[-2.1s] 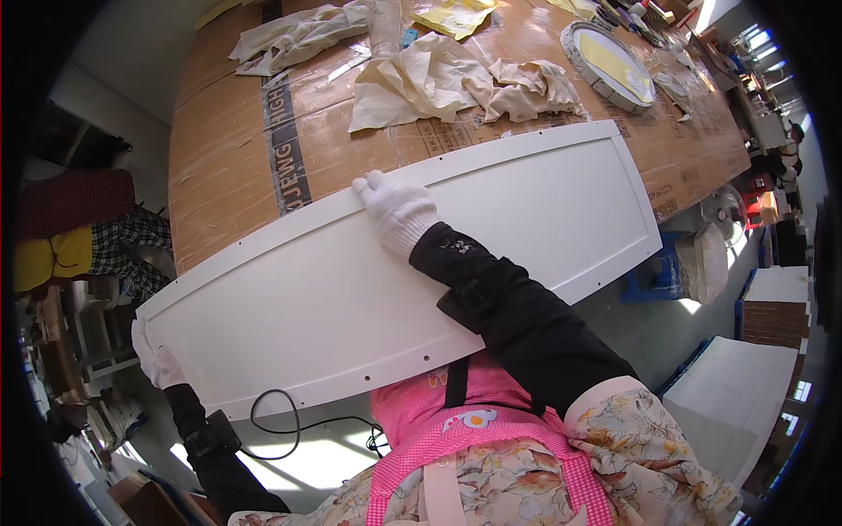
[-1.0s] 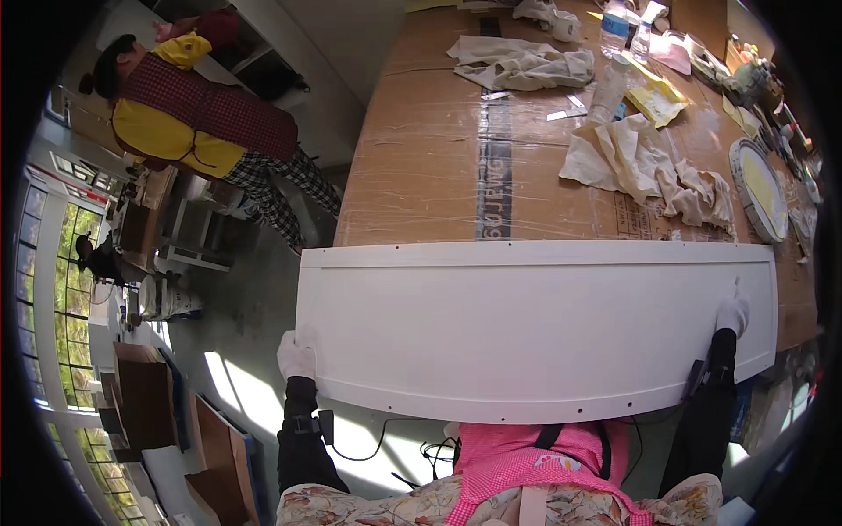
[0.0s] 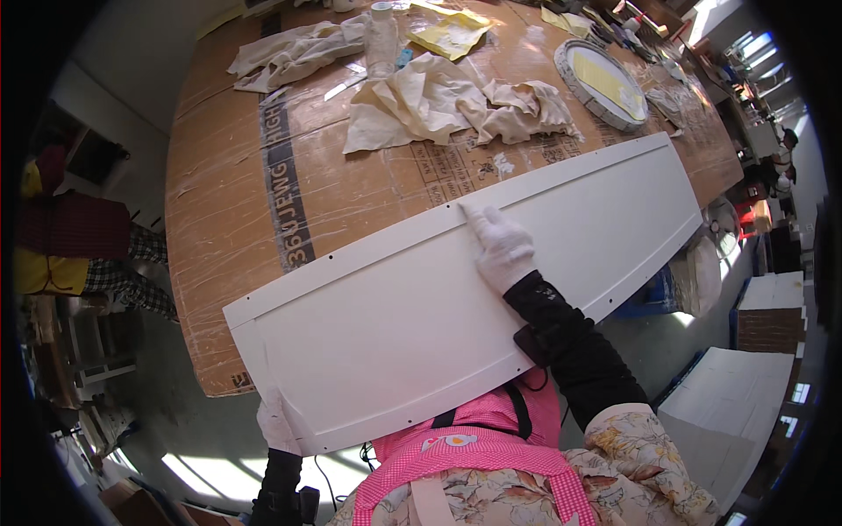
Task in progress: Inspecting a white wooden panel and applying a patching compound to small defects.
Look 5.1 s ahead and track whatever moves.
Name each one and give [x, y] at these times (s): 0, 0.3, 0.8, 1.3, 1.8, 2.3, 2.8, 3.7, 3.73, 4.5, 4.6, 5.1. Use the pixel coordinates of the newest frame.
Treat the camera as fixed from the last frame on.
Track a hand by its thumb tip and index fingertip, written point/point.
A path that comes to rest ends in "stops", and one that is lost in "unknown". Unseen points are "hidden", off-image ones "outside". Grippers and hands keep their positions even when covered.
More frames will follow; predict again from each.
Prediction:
long white wooden panel: [493, 289] [502, 272] stops
small metal scraper blade: [463, 210] [589, 170] [611, 161] [448, 195] [438, 209] [427, 224] [481, 204] [502, 182] [506, 180] [350, 249] [374, 240] [370, 233]
left hand: [269, 388]/[282, 383] [271, 383]/[285, 380] [262, 390]/[278, 389] [261, 389]/[281, 387] [271, 380]/[296, 385] [298, 369]/[326, 372] [259, 355]/[271, 381] [236, 327]/[234, 348] [235, 327]/[234, 348] [252, 326]/[251, 347] [251, 326]/[250, 347] [245, 328]/[244, 347]
right hand: [489, 231]/[473, 204] [589, 180]/[591, 172] [606, 167]/[607, 161] [474, 204]/[469, 186] [406, 230]/[396, 208] [456, 232]/[455, 213] [492, 220]/[490, 196] [491, 202]/[492, 181] [494, 201]/[496, 180] [382, 262]/[365, 232] [388, 254]/[377, 229] [378, 253]/[363, 228]

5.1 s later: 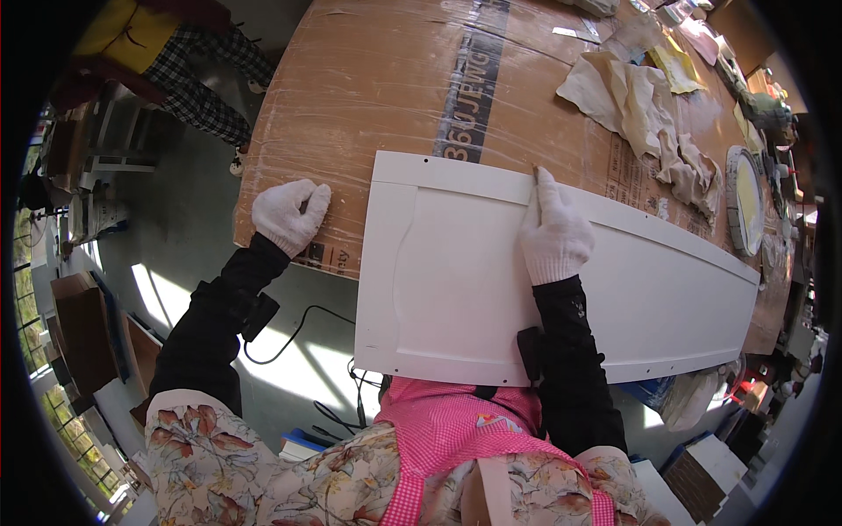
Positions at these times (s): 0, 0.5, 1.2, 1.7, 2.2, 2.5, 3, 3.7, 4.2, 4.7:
small metal scraper blade: [535, 176] [467, 152] [420, 175] [411, 156] [388, 175] [396, 172] [403, 178] [392, 199] [385, 342] [397, 340]
left hand: [330, 186]/[314, 205] [335, 186]/[320, 205] [341, 184]/[329, 204] [342, 187]/[328, 206] [343, 186]/[330, 202] [344, 185]/[332, 198] [346, 185]/[337, 197] [350, 178]/[339, 185] [345, 177]/[336, 187] [343, 176]/[329, 192]
right hand: [531, 200]/[532, 166] [471, 183]/[465, 153] [445, 186]/[425, 170] [427, 173]/[413, 158] [410, 196]/[389, 178] [416, 202]/[397, 181] [439, 203]/[407, 175] [415, 236]/[386, 214] [429, 322]/[389, 311] [435, 347]/[402, 330]

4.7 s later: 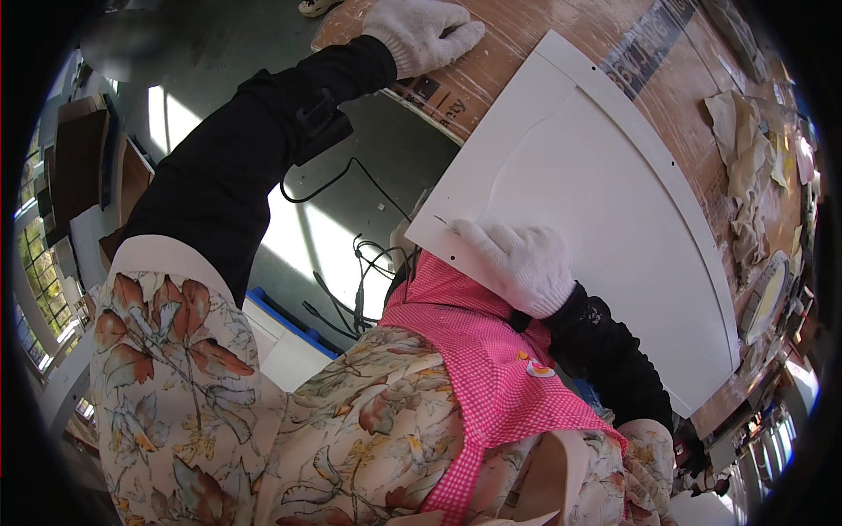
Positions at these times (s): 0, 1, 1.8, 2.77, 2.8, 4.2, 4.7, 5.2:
small metal scraper blade: [450, 227] [464, 195] [460, 189] [441, 255] [441, 261] [624, 356] [628, 348] [662, 375]
left hand: [478, 29]/[447, 39] [470, 33]/[440, 42] [465, 31]/[439, 39] [459, 21]/[431, 24] [460, 19]/[431, 21] outside outside outside
right hand: [487, 253]/[463, 219] [512, 200]/[485, 167] [514, 193]/[491, 162] [493, 240]/[478, 212] [490, 254]/[475, 227] [616, 374]/[632, 365] [614, 366]/[631, 352] [646, 384]/[660, 379]

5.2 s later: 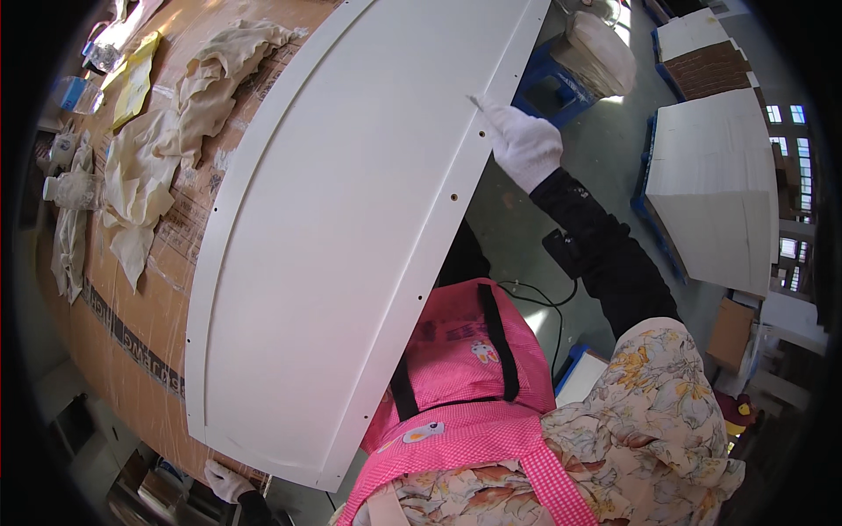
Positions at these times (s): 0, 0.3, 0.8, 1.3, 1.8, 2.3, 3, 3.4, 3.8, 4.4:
long white wooden panel: [362, 171] [362, 171] [362, 171] [335, 125] [255, 270] [337, 237] stops
small metal scraper blade: [474, 101] [452, 171] [488, 117] [478, 152] [459, 151] [429, 211] [506, 68] [444, 38] [297, 151] [327, 161]
left hand: [208, 460]/[212, 463] [206, 458]/[212, 463] [394, 377]/[371, 323] [357, 356]/[372, 319] [277, 461]/[274, 443] [286, 481]/[269, 442] [298, 449]/[282, 419] [298, 449]/[282, 424] [293, 447]/[279, 415] [277, 426]/[273, 393]
right hand: [494, 127]/[481, 101] [486, 184]/[461, 163] [503, 137]/[499, 111] [485, 177]/[481, 161] [471, 167]/[461, 147] [459, 194]/[444, 175] [522, 81]/[515, 63] [456, 43]/[453, 31] [313, 163]/[306, 150] [359, 189]/[339, 150]

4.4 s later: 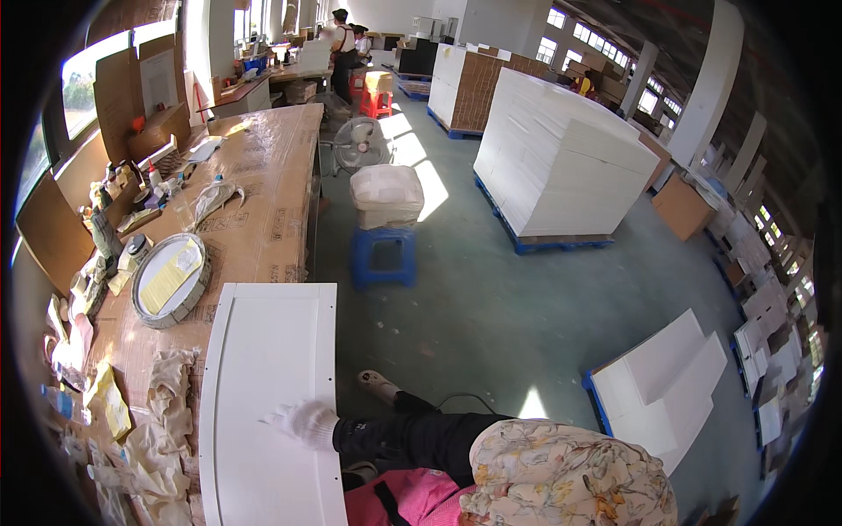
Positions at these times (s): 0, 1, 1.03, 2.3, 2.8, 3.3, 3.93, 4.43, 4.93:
left hand: outside outside outside outside [384, 515]/[375, 479] outside outside outside outside
right hand: [294, 426]/[268, 411] [289, 425]/[277, 406] [287, 425]/[274, 406] [305, 431]/[288, 421] [310, 423]/[299, 414] [295, 431]/[289, 423] [297, 434]/[281, 422] [295, 430]/[281, 418] [307, 416]/[295, 410]

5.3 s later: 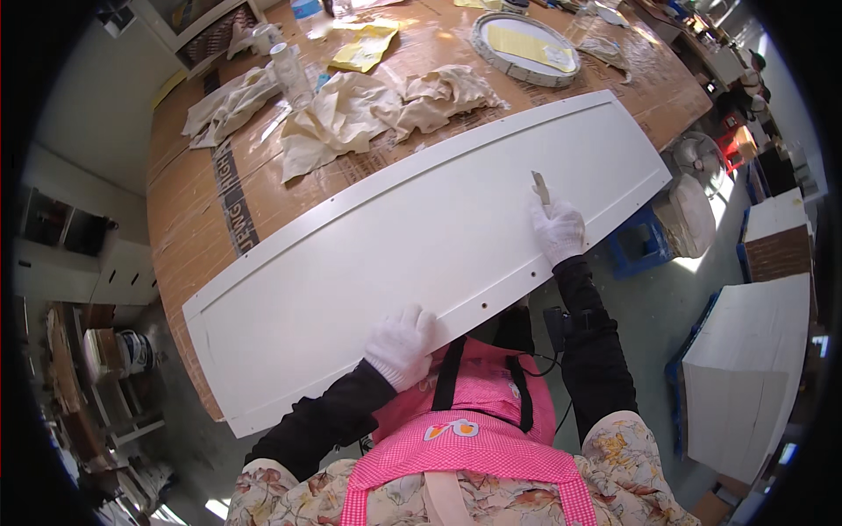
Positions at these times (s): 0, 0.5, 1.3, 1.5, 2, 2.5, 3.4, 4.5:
long white wooden panel: [434, 237] [427, 241] [459, 235] [459, 235] [459, 235] [459, 235] [459, 235] [385, 252]
small metal scraper blade: [539, 185] [538, 185] [278, 260] [373, 204] [293, 268] [489, 153] [334, 302] hidden
left hand: [422, 349]/[426, 324] [312, 379]/[296, 362] [285, 391]/[251, 370] [266, 395]/[238, 372] [234, 358]/[210, 337] [232, 361]/[209, 343] [234, 356]/[212, 338] [240, 346]/[214, 330]
right hand: [534, 199]/[541, 192] [534, 195]/[533, 188] [312, 281]/[284, 251] [395, 230]/[381, 200] [318, 277]/[291, 255] [496, 169]/[493, 146] [363, 307]/[338, 295] [338, 392]/[317, 403]

